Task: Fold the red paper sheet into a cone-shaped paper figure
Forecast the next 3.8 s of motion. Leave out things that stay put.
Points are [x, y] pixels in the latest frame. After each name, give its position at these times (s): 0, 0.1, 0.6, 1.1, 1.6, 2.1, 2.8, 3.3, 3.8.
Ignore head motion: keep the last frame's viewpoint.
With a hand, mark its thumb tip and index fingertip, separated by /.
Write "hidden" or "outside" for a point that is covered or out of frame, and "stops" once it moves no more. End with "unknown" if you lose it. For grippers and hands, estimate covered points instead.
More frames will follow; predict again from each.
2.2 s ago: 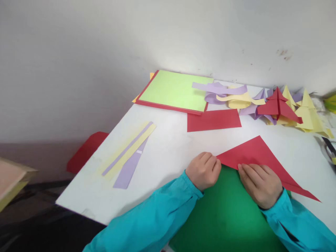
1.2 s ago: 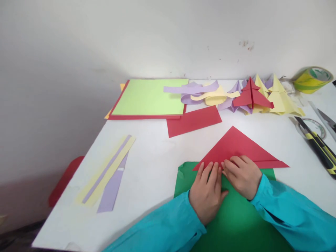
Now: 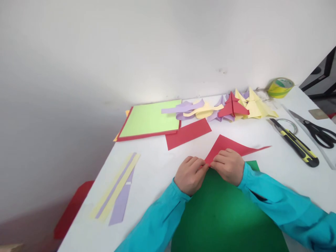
red paper folded into a triangle: [225, 146] [227, 143] [272, 150] [228, 145] [228, 152] [221, 160] stops
left hand: [208, 167]/[210, 167] [208, 162]/[211, 162] [214, 157]/[217, 163] [190, 144]/[193, 146] [208, 145]/[207, 139] [200, 139]/[201, 141] [190, 133]/[200, 135] [200, 138]/[200, 143] [199, 137]/[200, 142]
right hand: [211, 164]/[213, 166] [212, 160]/[214, 163] [222, 157]/[224, 162] [235, 142]/[232, 148] [230, 146]/[226, 151] [224, 149]/[222, 154] stops

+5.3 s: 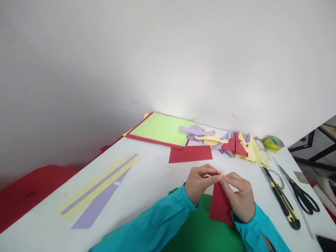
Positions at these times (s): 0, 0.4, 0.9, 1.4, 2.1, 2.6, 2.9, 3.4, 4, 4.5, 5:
red paper folded into a triangle: [222, 206] [222, 205] [220, 195] [218, 194] [214, 191] [214, 192] [212, 186] [212, 163] [204, 162] [210, 160] [207, 159]
left hand: [224, 176]/[221, 175] [216, 164]/[218, 174] [213, 164]/[209, 172] [210, 160]/[211, 170] [219, 176]/[214, 175] [218, 179]/[216, 179] [212, 171]/[208, 169] [201, 155]/[192, 137] [209, 169]/[208, 175] [213, 173]/[216, 175] [209, 173]/[213, 174]
right hand: [221, 180]/[214, 181] [221, 180]/[214, 182] [221, 180]/[215, 187] [220, 181]/[215, 186] [220, 182]/[216, 186] [218, 184]/[218, 191] [219, 185]/[222, 192] [229, 177]/[234, 186] [229, 182]/[233, 188] [236, 180]/[228, 176] [234, 178]/[230, 173]

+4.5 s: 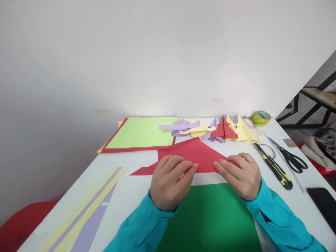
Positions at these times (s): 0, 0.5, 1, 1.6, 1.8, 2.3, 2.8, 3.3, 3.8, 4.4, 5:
red paper folded into a triangle: [192, 154] [189, 154] [178, 151] [172, 149] [173, 148] [174, 149] [175, 150] [187, 156] [193, 161] [211, 150] [217, 143]
left hand: [197, 167]/[201, 169] [192, 169]/[196, 169] [185, 165]/[187, 166] [178, 166]/[186, 167] [179, 167]/[188, 168] [180, 172]/[190, 172] [182, 173]/[192, 171] [195, 180]/[203, 176] [206, 187]/[210, 179] [183, 161]/[190, 162] [172, 154]/[173, 155]
right hand: [223, 168]/[215, 165] [223, 164]/[217, 162] [228, 157]/[226, 156] [241, 148]/[237, 148] [233, 155]/[226, 160] [231, 159]/[228, 158] [234, 154]/[236, 164] [227, 159]/[231, 169] [218, 185]/[209, 177] [231, 167]/[225, 163] [241, 157]/[236, 154]

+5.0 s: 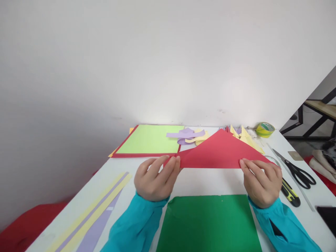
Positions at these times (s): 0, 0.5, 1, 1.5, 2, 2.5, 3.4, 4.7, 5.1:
red paper folded into a triangle: [222, 152] [210, 166] [211, 183] [211, 182] [211, 183] [210, 182] [210, 183] [220, 183] [220, 183]
left hand: [180, 161]/[180, 162] [211, 181]/[217, 188] [216, 215]/[220, 214] [226, 224]/[220, 205] [217, 214]/[212, 206] [222, 214]/[217, 198] [207, 212]/[189, 198] [203, 206]/[198, 194] [194, 198]/[196, 192]
right hand: [244, 167]/[240, 163] [230, 185]/[223, 178] [225, 196]/[221, 194] [222, 206]/[217, 197] [226, 200]/[224, 198] [219, 199]/[218, 190] [235, 191]/[240, 198] [222, 202]/[220, 196] [222, 202]/[220, 196]

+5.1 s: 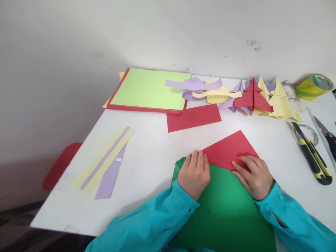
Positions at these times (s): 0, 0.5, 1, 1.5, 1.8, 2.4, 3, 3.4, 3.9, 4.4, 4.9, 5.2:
left hand: [204, 162]/[206, 156] [200, 157]/[203, 157] [196, 156]/[198, 160] [193, 154]/[191, 162] [199, 162]/[204, 158] [221, 186]/[214, 162] [219, 184]/[211, 161] [219, 182]/[212, 161] [219, 182]/[213, 159] [219, 183]/[213, 160] [219, 182]/[210, 158] [218, 182]/[210, 157]
right hand: [235, 169]/[233, 163] [235, 168]/[235, 164] [235, 168]/[236, 164] [236, 169]/[235, 165] [235, 168]/[236, 165] [235, 170]/[235, 165] [236, 170]/[235, 164] [236, 169]/[236, 164] [238, 166]/[237, 160] [235, 165]/[235, 156] stops

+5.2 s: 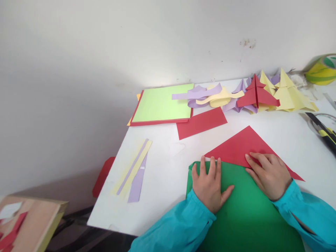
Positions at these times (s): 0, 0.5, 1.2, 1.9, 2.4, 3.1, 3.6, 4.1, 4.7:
red paper folded into a triangle: [247, 148] [247, 148] [247, 147] [248, 147] [252, 147] [288, 113] [288, 100] [255, 144] [255, 168]
left hand: [231, 183]/[220, 159] [232, 184]/[213, 159] [232, 183]/[214, 157] [231, 167]/[231, 155] [237, 162]/[242, 158] [217, 134]/[221, 132] [236, 118]/[240, 110] [245, 135]/[249, 142] [233, 160]/[240, 158]
right hand: [248, 166]/[246, 156] [248, 166]/[246, 156] [248, 166]/[247, 155] [246, 163]/[246, 157] [259, 160]/[253, 157] [304, 137]/[299, 123] [311, 119]/outside [275, 134]/[277, 112] [270, 163]/[277, 144]

